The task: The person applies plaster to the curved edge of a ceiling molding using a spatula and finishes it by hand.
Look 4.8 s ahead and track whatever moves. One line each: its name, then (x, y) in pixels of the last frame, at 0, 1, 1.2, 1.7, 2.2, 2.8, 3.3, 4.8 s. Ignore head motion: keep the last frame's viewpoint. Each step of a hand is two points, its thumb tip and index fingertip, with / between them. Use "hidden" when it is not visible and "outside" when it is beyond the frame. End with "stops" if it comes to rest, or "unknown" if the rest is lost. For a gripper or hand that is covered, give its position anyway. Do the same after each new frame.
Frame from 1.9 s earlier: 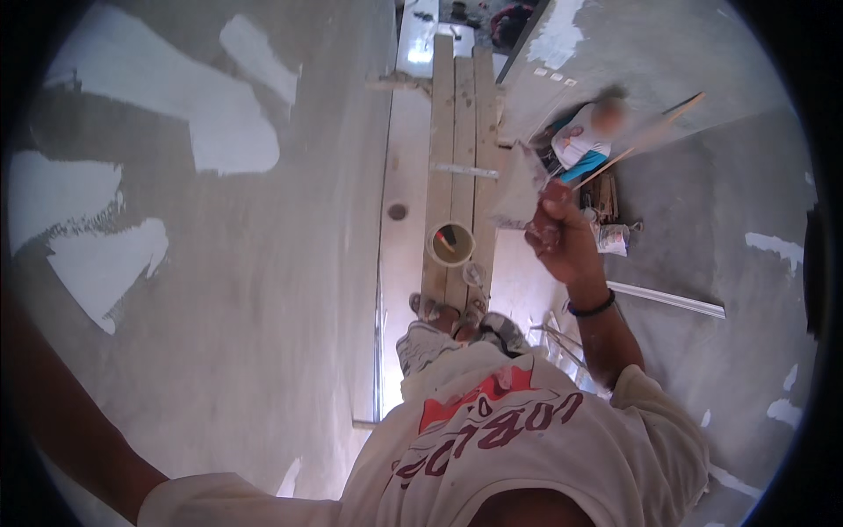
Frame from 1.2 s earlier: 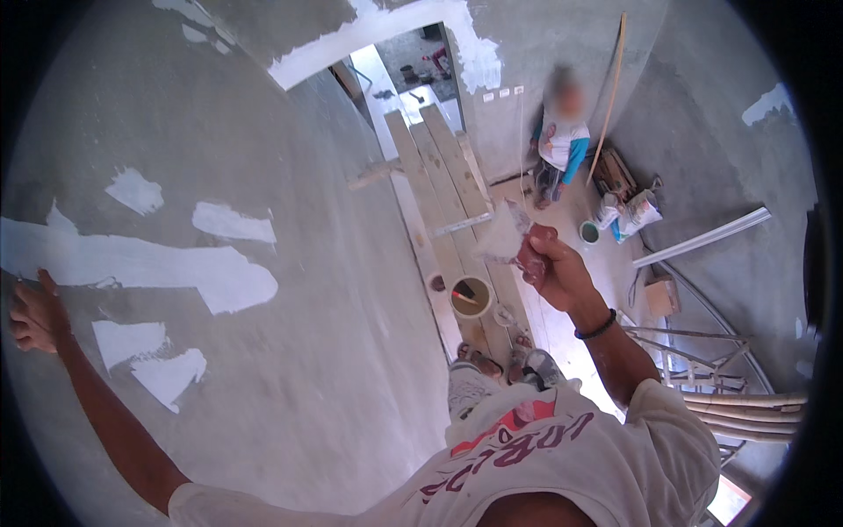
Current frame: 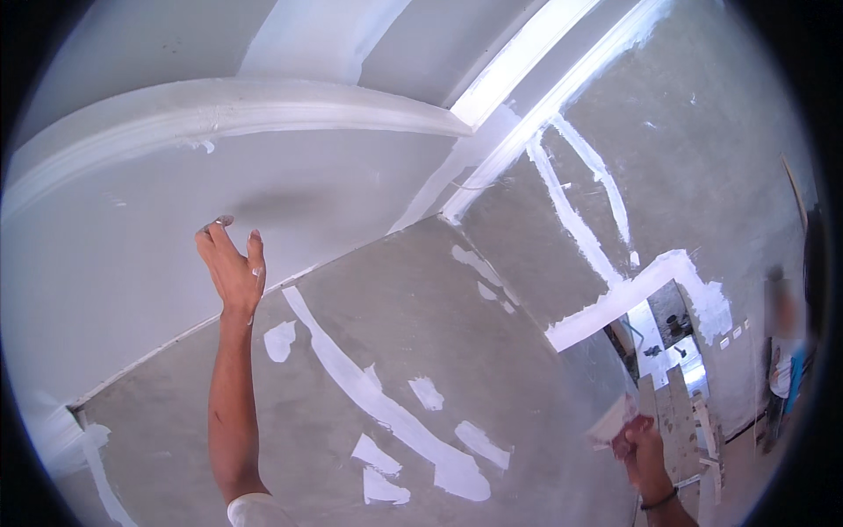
red plaster spatula: (615, 423) (374, 82) (356, 100) (413, 125) (408, 101) (357, 84) (395, 72) (331, 77)
left hand: (248, 238)/(226, 223) (211, 214)/(184, 205) (214, 213)/(184, 204) (212, 218)/(184, 208) (219, 219)/(190, 203) (219, 222)/(189, 207) stops
right hand: (630, 434)/(630, 423) (387, 107)/(379, 88) (374, 123)/(364, 104) (425, 132)/(424, 124) (407, 93)/(413, 93) (357, 69)/(359, 73) (398, 62)/(398, 67) (329, 63)/(335, 68)

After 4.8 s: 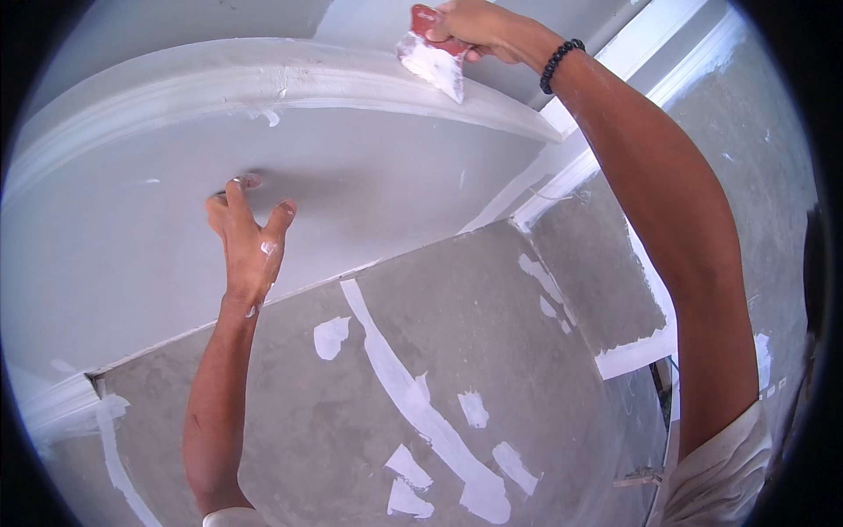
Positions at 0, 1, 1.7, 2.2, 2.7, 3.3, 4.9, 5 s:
red plaster spatula: (435, 50) (439, 97) (413, 44) outside (502, 63) (456, 37) (463, 18) (482, 28)
left hand: (287, 207)/(255, 183) (285, 211)/(256, 189) (292, 210)/(259, 185) (283, 214)/(253, 189) (280, 214)/(253, 188) stops
right hand: (433, 34)/(440, 40) (460, 99)/(472, 103) (408, 25)/(421, 36) outside (509, 59)/(505, 56) (446, 20)/(465, 41) (468, 7)/(470, 10) (482, 16)/(485, 19)

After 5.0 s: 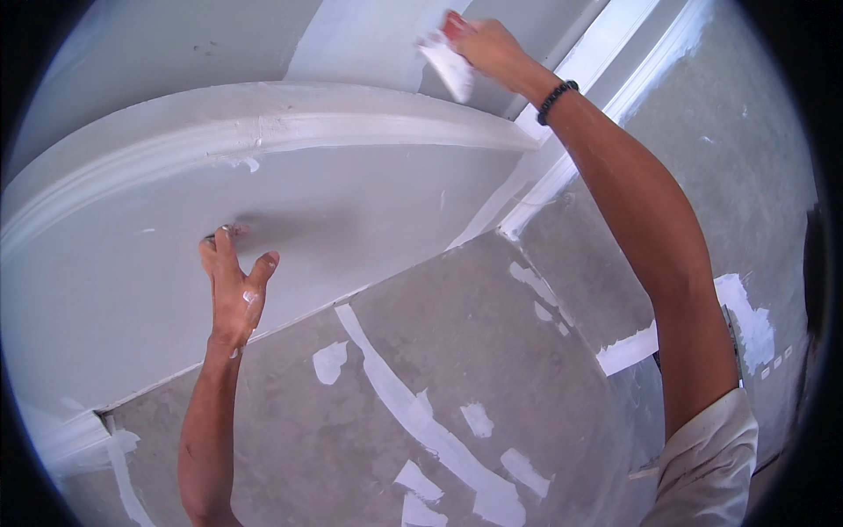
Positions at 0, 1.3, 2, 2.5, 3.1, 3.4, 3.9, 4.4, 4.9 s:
red plaster spatula: (450, 54) (353, 64) (324, 41) (375, 116) (316, 65) (283, 47) (373, 102) (462, 87) (319, 85)
right hand: (450, 42)/(453, 43) (349, 55)/(353, 55) (346, 43)/(352, 42) (394, 117)/(385, 105) (295, 41)/(346, 43) (290, 20)/(311, 36) (403, 116)/(386, 100) (466, 88)/(461, 80) (323, 52)/(341, 58)

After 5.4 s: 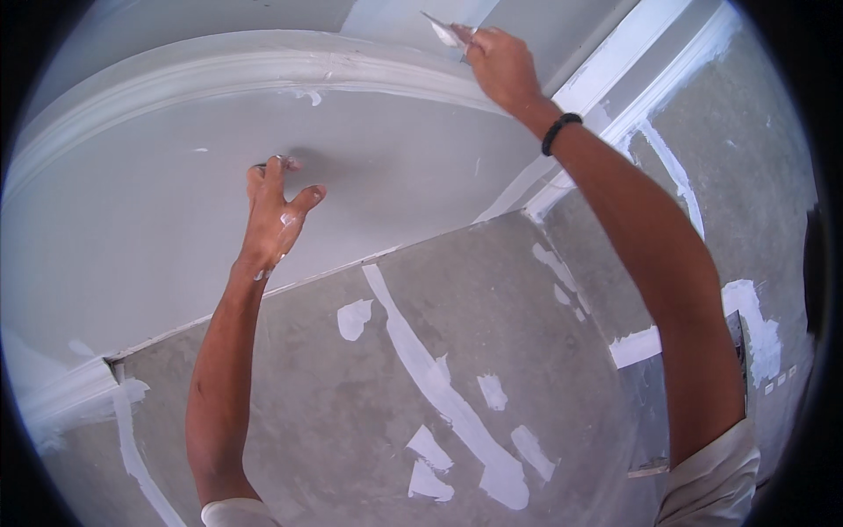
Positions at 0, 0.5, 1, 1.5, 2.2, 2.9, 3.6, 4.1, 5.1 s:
red plaster spatula: (452, 33) (502, 92) (455, 54) (464, 16) (481, 102) (471, 56) (375, 19) (516, 64) (415, 11)
left hand: (315, 191)/(295, 169) (313, 194)/(293, 171) (318, 190)/(296, 168) (293, 152)/(265, 139) (293, 152)/(264, 138) (298, 151)/(266, 137) (291, 157)/(262, 144) (294, 154)/(264, 140) (305, 156)/(273, 138)
right hand: (473, 45)/(465, 35) (509, 103)/(502, 91) (459, 36)/(474, 49) outside/(472, 0) (504, 116)/(493, 109) (478, 51)/(488, 56) outside (522, 67)/(522, 74) (421, 18)/(418, 28)

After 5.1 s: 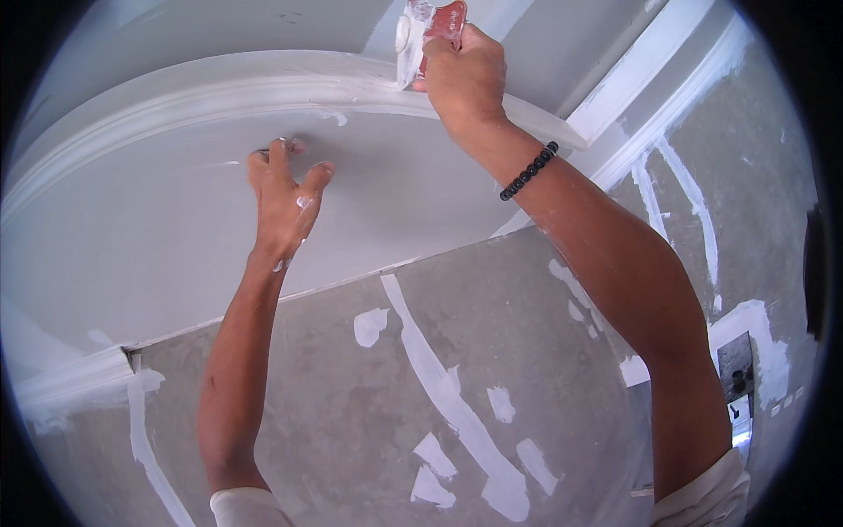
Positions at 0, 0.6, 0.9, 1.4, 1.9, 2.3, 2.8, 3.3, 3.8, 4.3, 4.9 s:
red plaster spatula: (427, 36) (381, 37) (346, 76) (453, 63) (286, 44) (401, 23) (394, 96) (470, 72) (371, 46) (461, 29) (437, 56)
left hand: (326, 169)/(296, 151) (299, 131)/(274, 125) (303, 135)/(276, 123) (320, 147)/(291, 126) (339, 143)/(309, 118) (303, 153)/(281, 126) (313, 151)/(287, 125) (323, 152)/(300, 124) (324, 148)/(297, 122) (316, 150)/(295, 125) (312, 149)/(287, 120)
right hand: (432, 43)/(431, 52) (409, 44)/(411, 48) (384, 90)/(376, 87) (455, 41)/(463, 47) (277, 0)/(309, 15) outside/(415, 15) (434, 105)/(423, 98) (464, 57)/(468, 60) (357, 23)/(370, 36) (455, 2)/(461, 18) (434, 44)/(437, 46)

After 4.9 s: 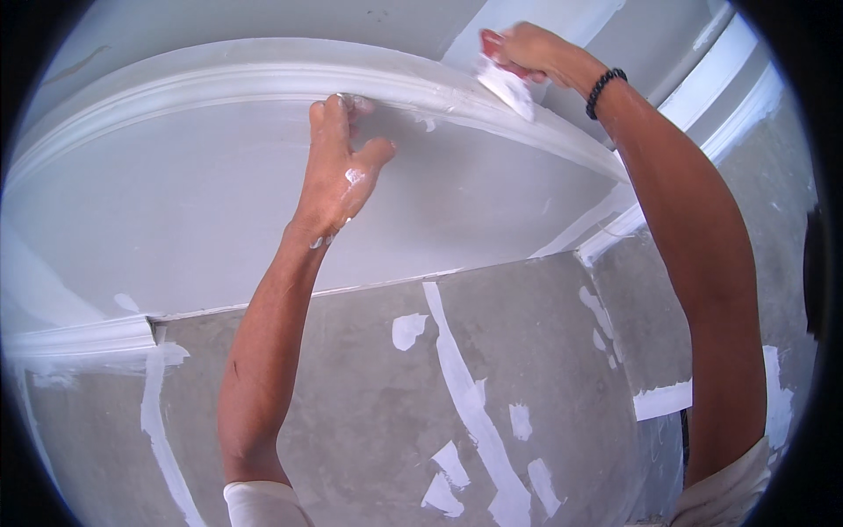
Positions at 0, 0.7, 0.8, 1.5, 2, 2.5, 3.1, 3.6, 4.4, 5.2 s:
red plaster spatula: (504, 72) (455, 18) (492, 37) (543, 101) (522, 84) (431, 56) (558, 105) (448, 51) (493, 25) (541, 89)
left hand: (389, 144)/(364, 114) (388, 149)/(362, 122) (393, 148)/(368, 120) (372, 152)/(354, 120) (377, 149)/(357, 117) (370, 152)/(350, 115) stops
right hand: (502, 61)/(504, 63) (464, 2)/(469, 19) (503, 35)/(507, 44) (555, 109)/(551, 106) (519, 70)/(522, 78) (446, 31)/(447, 34) (553, 86)/(559, 92) (432, 24)/(447, 42) (500, 7)/(506, 24) (549, 91)/(549, 88)

